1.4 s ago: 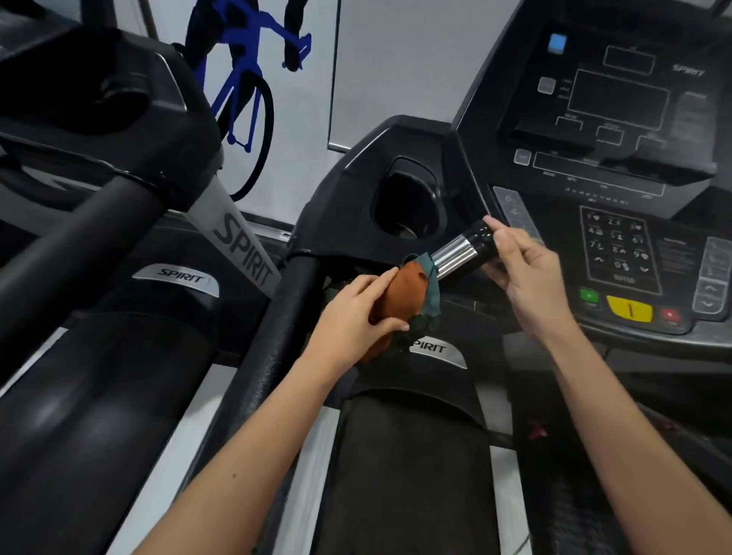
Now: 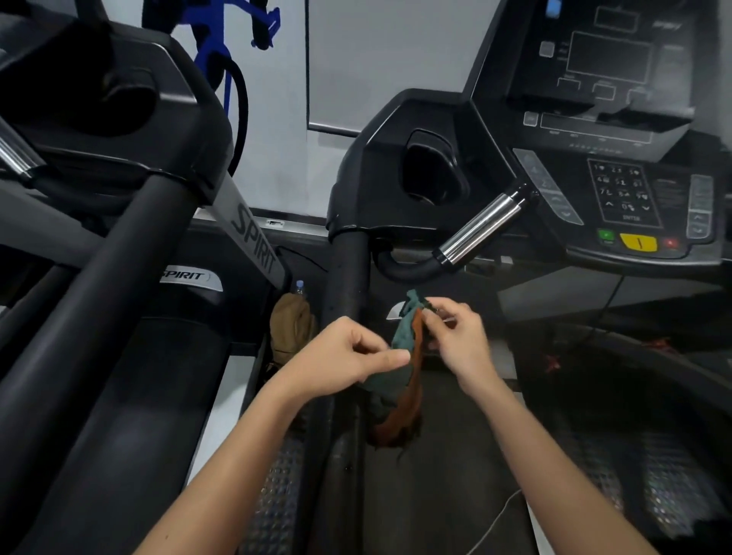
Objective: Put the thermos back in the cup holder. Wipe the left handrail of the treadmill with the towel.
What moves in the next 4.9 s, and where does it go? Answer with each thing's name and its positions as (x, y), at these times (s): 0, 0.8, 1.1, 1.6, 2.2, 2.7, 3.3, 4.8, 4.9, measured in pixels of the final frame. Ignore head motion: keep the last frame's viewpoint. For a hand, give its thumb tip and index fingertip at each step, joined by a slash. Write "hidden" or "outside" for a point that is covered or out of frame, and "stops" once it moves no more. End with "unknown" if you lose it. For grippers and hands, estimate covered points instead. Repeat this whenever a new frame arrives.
green and orange towel: (403, 368) (377, 352) (381, 348) (379, 327) (374, 304) (381, 270) (377, 257) (374, 268) (380, 280)
left hand: (413, 355)/(377, 383) (324, 300)/(329, 283) (324, 300)/(327, 281) (334, 300)/(332, 282) (340, 281)/(339, 253) (337, 291)/(342, 256) (333, 296)/(345, 255) stops
right hand: (423, 310)/(414, 303) (372, 334)/(365, 321) (374, 334)/(371, 322) (373, 316)/(370, 303) (369, 305)/(361, 296) (377, 258)/(367, 247) (382, 262)/(370, 246) (372, 273)/(368, 255) (372, 290)/(368, 274)

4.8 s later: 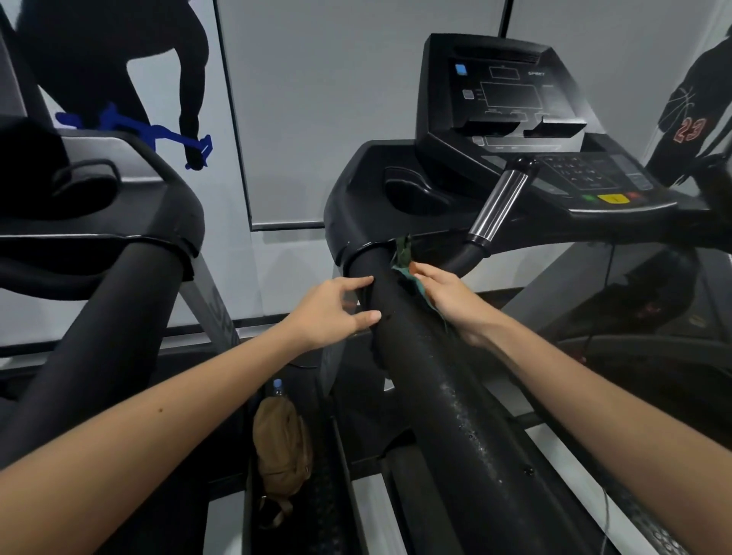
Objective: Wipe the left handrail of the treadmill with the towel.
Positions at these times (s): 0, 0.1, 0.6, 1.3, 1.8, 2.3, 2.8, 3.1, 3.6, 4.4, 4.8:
green and orange towel: (411, 272) (422, 282) (389, 267) (387, 268) (385, 266) (411, 294) (418, 297) (384, 276) (407, 268) (445, 317) (393, 254)
left hand: (381, 311)/(375, 271) (380, 313)/(375, 274) (383, 332)/(369, 291) (390, 329)/(370, 291) (394, 349)/(374, 299) stops
right hand: (412, 276)/(397, 265) (418, 293)/(405, 283) (377, 268)/(378, 253) (380, 270)/(383, 263) (382, 269)/(381, 256) (402, 293)/(406, 288) (409, 297)/(402, 292) (375, 284)/(377, 258) (420, 274)/(401, 268) (430, 345)/(422, 339) (401, 254)/(384, 246)

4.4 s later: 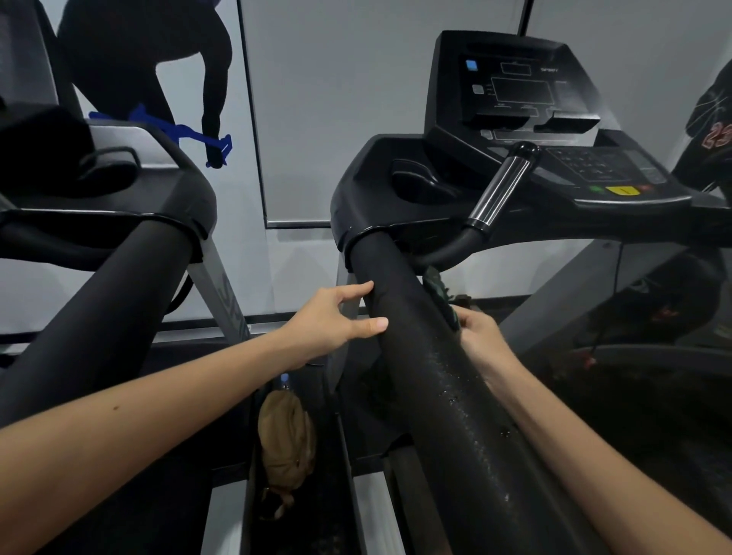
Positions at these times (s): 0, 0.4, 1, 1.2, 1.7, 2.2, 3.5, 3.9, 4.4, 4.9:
green and orange towel: (440, 298) (392, 237) (402, 233) (433, 283) (393, 253) (391, 275) (376, 271) (378, 246) (375, 258) (354, 270)
left hand: (387, 323)/(374, 281) (389, 322)/(374, 280) (390, 323)/(374, 279) (390, 321)/(374, 278) (368, 288)/(367, 277) (361, 269)/(359, 260) (359, 283)/(370, 285) (350, 255)/(372, 229) (381, 247)/(392, 233) (348, 256)/(361, 244)
right hand: (424, 325)/(416, 319) (399, 236)/(384, 229) (410, 259)/(392, 258) (422, 315)/(411, 310) (400, 247)/(390, 243) (435, 255)/(409, 233) (409, 268)/(395, 268) (409, 269)/(402, 261) (407, 270)/(397, 266) (408, 269)/(402, 260)

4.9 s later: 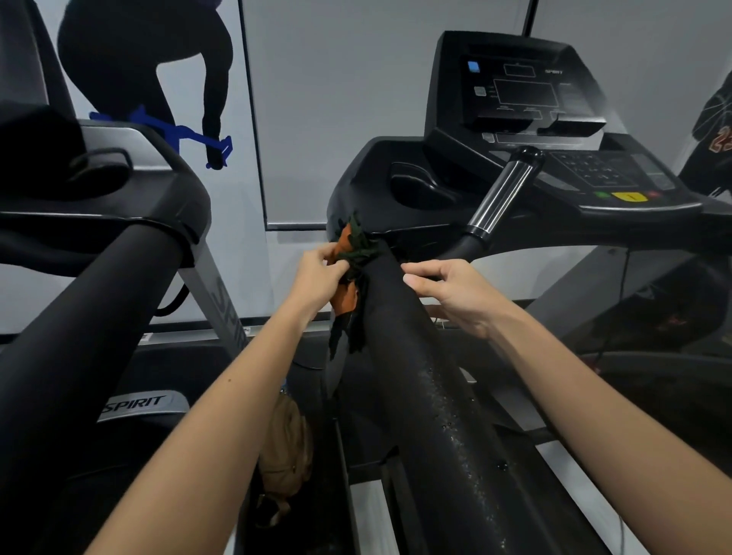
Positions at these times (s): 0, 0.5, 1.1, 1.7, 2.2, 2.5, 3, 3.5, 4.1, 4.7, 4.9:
green and orange towel: (349, 277) (366, 269) (349, 279) (367, 259) (355, 282) (368, 263) (341, 302) (360, 298) (362, 305) (363, 314) (376, 359)
left hand: (342, 262)/(357, 250) (375, 244)/(375, 250) (342, 266)/(356, 259) (367, 238)/(379, 244) (355, 256)/(366, 256) (378, 240)/(375, 261) (362, 312)/(370, 302) (377, 296)/(377, 281) (373, 297)/(382, 283) (366, 309)/(384, 302) (392, 356)/(391, 338)
right hand: (403, 278)/(398, 268) (402, 279)/(398, 268) (403, 277)/(398, 267) (403, 279)/(396, 267) (403, 278)/(395, 268) (403, 278)/(395, 267) (404, 278)/(395, 267) (404, 278)/(395, 267) (405, 275)/(394, 266) (423, 315)/(402, 293) (421, 316)/(400, 295)

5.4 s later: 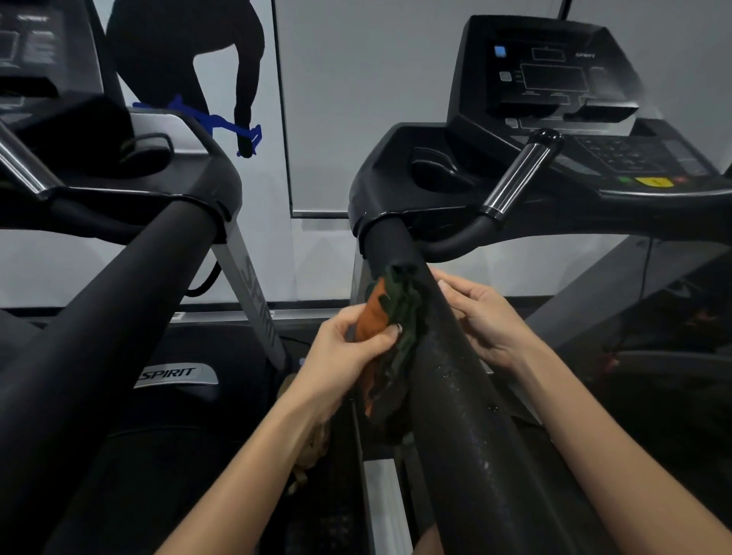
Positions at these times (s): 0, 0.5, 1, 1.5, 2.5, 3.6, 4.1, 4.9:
green and orange towel: (388, 332) (373, 301) (380, 276) (399, 276) (412, 284) (415, 275) (403, 256) (436, 250)
left hand: (396, 329)/(398, 312) (391, 301)/(397, 292) (400, 259)/(397, 254) (387, 313)/(392, 258) (400, 301)/(403, 258) (404, 289)/(412, 270) (397, 269)/(402, 242) (411, 313)/(394, 277)
right hand: (431, 284)/(413, 268) (435, 287)/(418, 269) (434, 285)/(417, 273) (418, 283)/(413, 244) (411, 275)/(399, 245) (427, 275)/(419, 262) (412, 261)/(405, 250) (431, 262)/(424, 270)

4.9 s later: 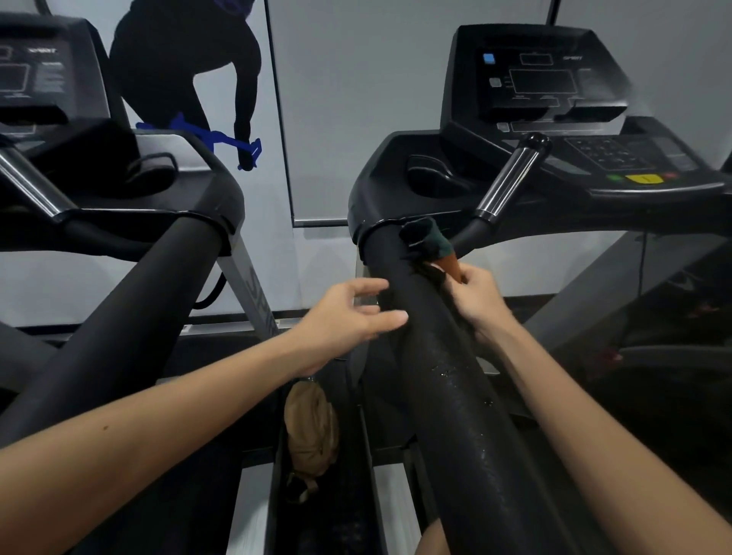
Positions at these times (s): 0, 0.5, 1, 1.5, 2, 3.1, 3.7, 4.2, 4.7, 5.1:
green and orange towel: (432, 254) (410, 267) (455, 293) (460, 293) (450, 273) (441, 340) (465, 363) (470, 365) (441, 326) (442, 331)
left hand: (410, 316)/(392, 282) (419, 343)/(397, 294) (408, 341)/(392, 293) (408, 341)/(395, 293) (409, 338)/(400, 300) (409, 362)/(413, 335) (408, 360)/(405, 316) (417, 373)/(404, 318) (421, 380)/(403, 334) (437, 412)/(408, 339)
right hand: (428, 266)/(422, 273) (411, 272)/(403, 269) (452, 313)/(443, 304) (447, 310)/(441, 296) (442, 290)/(431, 278) (448, 361)/(446, 354) (468, 383)/(469, 375) (473, 380)/(468, 376) (444, 332)/(441, 330) (441, 346)/(432, 330)

